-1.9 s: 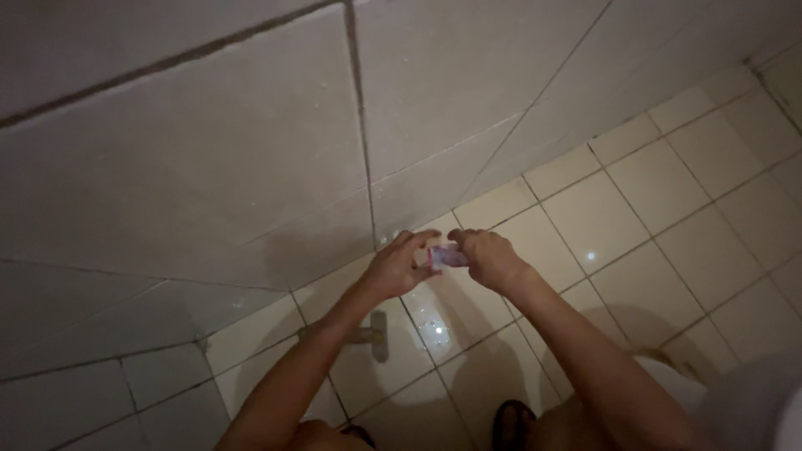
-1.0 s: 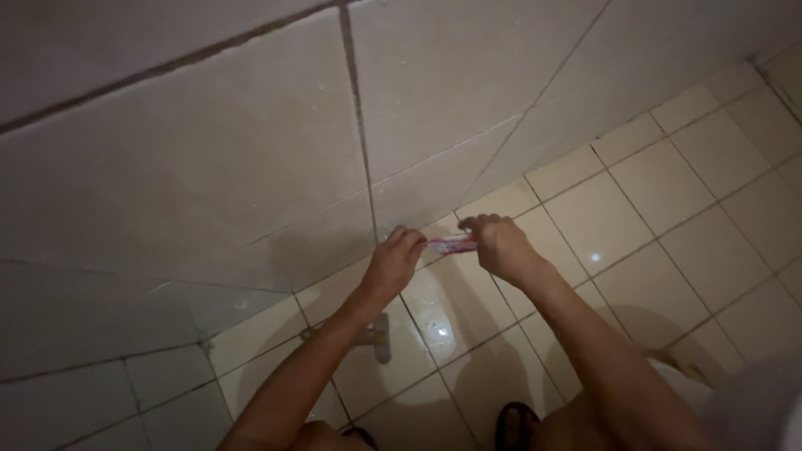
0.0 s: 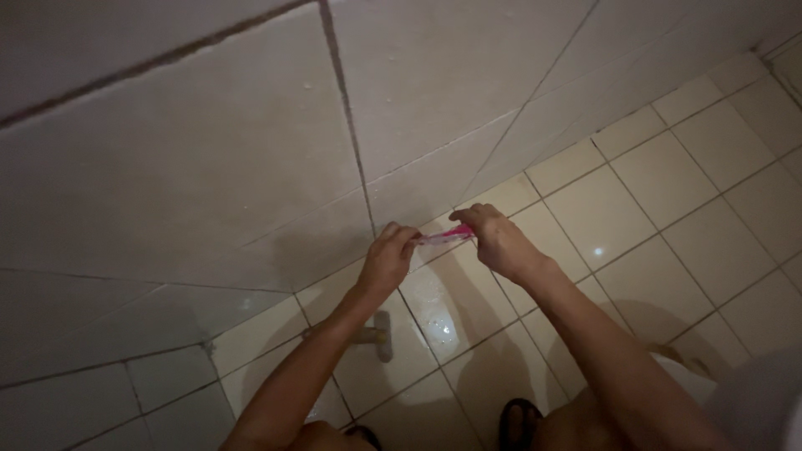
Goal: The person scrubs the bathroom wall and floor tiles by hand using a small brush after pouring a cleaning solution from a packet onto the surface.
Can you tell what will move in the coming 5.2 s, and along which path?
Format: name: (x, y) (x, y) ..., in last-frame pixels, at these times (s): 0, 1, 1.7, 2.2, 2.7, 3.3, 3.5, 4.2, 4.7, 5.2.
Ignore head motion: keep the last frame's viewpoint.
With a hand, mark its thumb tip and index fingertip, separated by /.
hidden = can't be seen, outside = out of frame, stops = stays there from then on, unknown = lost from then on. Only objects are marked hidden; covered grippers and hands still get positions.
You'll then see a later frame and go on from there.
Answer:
pink and white cleaner packet: (445, 237) (449, 235) (564, 207) hidden hidden hidden hidden hidden hidden hidden
small scrub brush with handle: (371, 336) (368, 329) (422, 275) (447, 270) (409, 294) (356, 302) (400, 277) (423, 260) (367, 254) (421, 225)
left hand: (413, 242)/(416, 234) (344, 327)/(342, 310) (415, 287)/(411, 270) (438, 273)/(438, 272) (393, 313)/(400, 290) (354, 316)/(350, 299) (390, 290)/(384, 273) (419, 276)/(410, 257) (355, 279)/(366, 257) (396, 253)/(417, 229)
right hand: (480, 231)/(455, 214) (462, 242)/(465, 245) (568, 217)/(567, 217) (712, 248)/(707, 240) (720, 261)/(722, 244) (456, 273)/(459, 242) (446, 278)/(443, 255) (446, 275)/(436, 253) (458, 274)/(448, 244) (462, 278)/(449, 247)

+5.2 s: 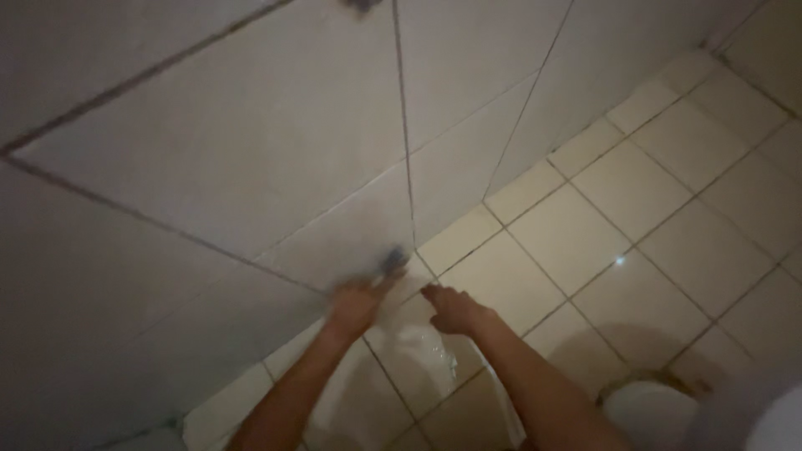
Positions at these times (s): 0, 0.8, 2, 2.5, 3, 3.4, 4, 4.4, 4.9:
small scrub brush with handle: (388, 268) (369, 272) (327, 293) (399, 261) (385, 269) (345, 300) (374, 286) (346, 290) (376, 268)
left hand: (371, 298)/(390, 270) (345, 309)/(361, 284) (306, 328)/(317, 302) (380, 291)/(400, 264) (378, 293)/(382, 280) (328, 322)/(355, 296) (369, 303)/(382, 283) (313, 332)/(332, 307) (349, 304)/(365, 282)

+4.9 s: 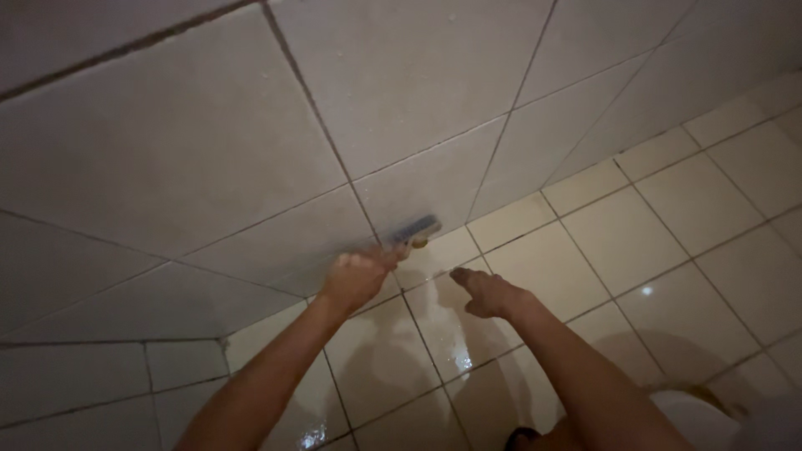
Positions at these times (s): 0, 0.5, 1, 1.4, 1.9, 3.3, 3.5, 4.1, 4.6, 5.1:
small scrub brush with handle: (410, 239) (430, 230) (365, 277) (452, 264) (339, 313) (411, 272) (457, 284) (452, 264) (349, 283) (345, 293)
left hand: (379, 271)/(398, 252) (396, 261)/(417, 241) (350, 296)/(368, 280) (457, 275)/(451, 267) (364, 326)/(351, 314) (408, 283)/(413, 279) (453, 300)/(445, 290) (440, 285)/(447, 265) (357, 294)/(345, 280) (323, 303)/(355, 284)
right hand: (473, 309)/(455, 272) (478, 310)/(458, 273) (485, 306)/(465, 277) (483, 298)/(459, 279) (480, 296)/(460, 277) (491, 300)/(477, 275) (494, 292)/(480, 266) (490, 296)/(471, 274) stops

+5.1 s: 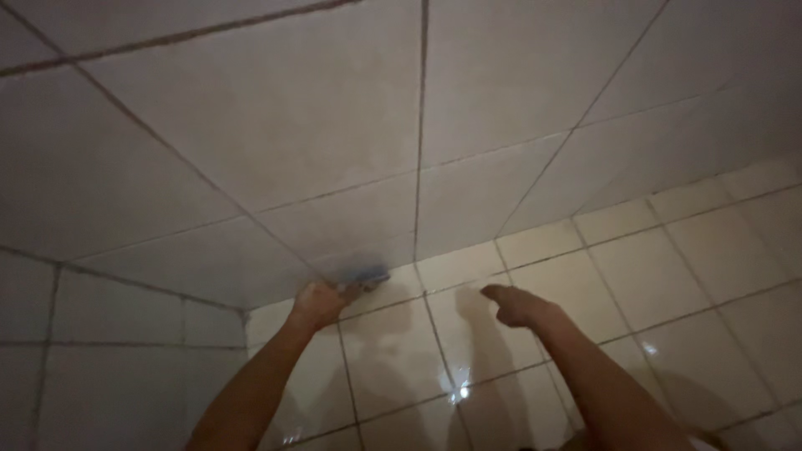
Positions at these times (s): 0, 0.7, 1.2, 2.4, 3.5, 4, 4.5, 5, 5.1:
small scrub brush with handle: (363, 282) (416, 241) (428, 242) (382, 266) (400, 254) (419, 250) (434, 248) (446, 243) (399, 261)
left hand: (341, 288)/(375, 274) (370, 263)/(400, 244) (393, 264)/(417, 247) (354, 281)/(373, 266) (359, 276)/(385, 257) (389, 275)/(412, 254) (412, 266)/(431, 249) (441, 260)/(453, 248) (384, 274)/(409, 261)
right hand: (512, 307)/(487, 288) (510, 300)/(485, 280) (505, 300)/(478, 274) (491, 304)/(463, 272) (490, 314)/(464, 280) (484, 308)/(456, 276) stops

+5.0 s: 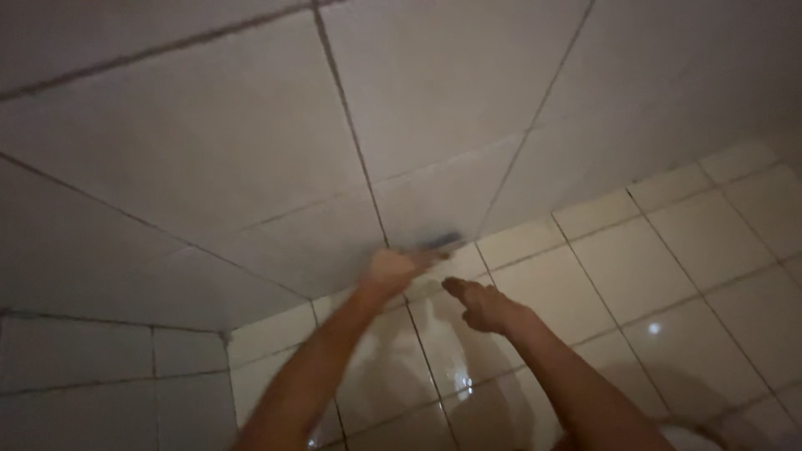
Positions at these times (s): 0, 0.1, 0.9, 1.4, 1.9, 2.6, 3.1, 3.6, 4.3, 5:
small scrub brush with handle: (434, 251) (389, 270) (391, 265) (397, 267) (406, 273) (329, 285) (342, 285) (345, 289) (337, 292) (305, 320)
left hand: (430, 267)/(441, 255) (375, 284)/(399, 271) (372, 282)/(389, 268) (369, 287)/(387, 272) (389, 286)/(406, 274) (300, 301)/(314, 291) (315, 303)/(326, 294) (346, 293)/(338, 306) (329, 288)/(356, 300) (300, 324)/(326, 335)
right hand: (471, 317)/(447, 283) (471, 316)/(447, 281) (470, 312)/(446, 277) (469, 315)/(443, 280) (470, 314)/(445, 279) (476, 312)/(450, 281) (470, 313)/(439, 288) (457, 331)/(438, 293) (453, 328)/(429, 288) (472, 353)/(445, 307)

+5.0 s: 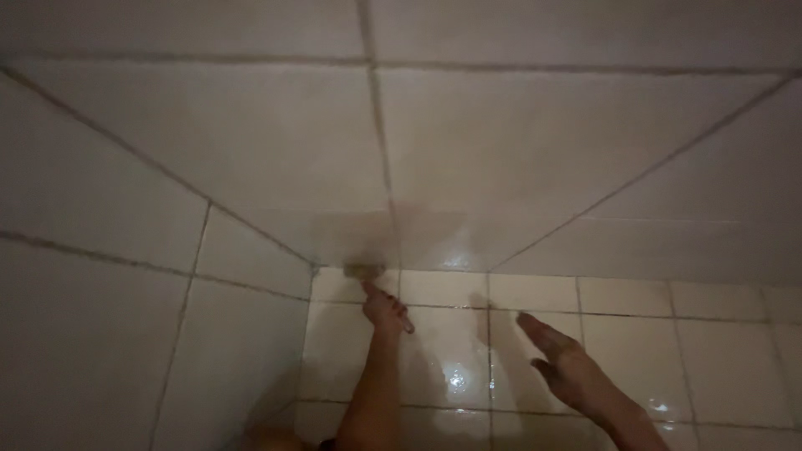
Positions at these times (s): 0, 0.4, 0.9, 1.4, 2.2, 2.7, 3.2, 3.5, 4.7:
small scrub brush with handle: (367, 279) (345, 257) (332, 264) (325, 271) (328, 267) (345, 262) (345, 269) (346, 262) (348, 245)
left hand: (362, 281)/(383, 299) (339, 251)/(363, 251) (345, 279)/(338, 277) (333, 288)/(329, 288) (345, 287)/(339, 290) (361, 284)/(351, 276) (368, 275)/(356, 266) (363, 271)/(350, 261) (340, 240)/(369, 243)
right hand: (531, 365)/(516, 312) (514, 372)/(495, 315) (472, 365)/(447, 314) (466, 355)/(435, 308) (473, 352)/(432, 317) (412, 346)/(386, 303) (412, 349)/(385, 308) (410, 352)/(382, 311) (451, 286)/(444, 242)

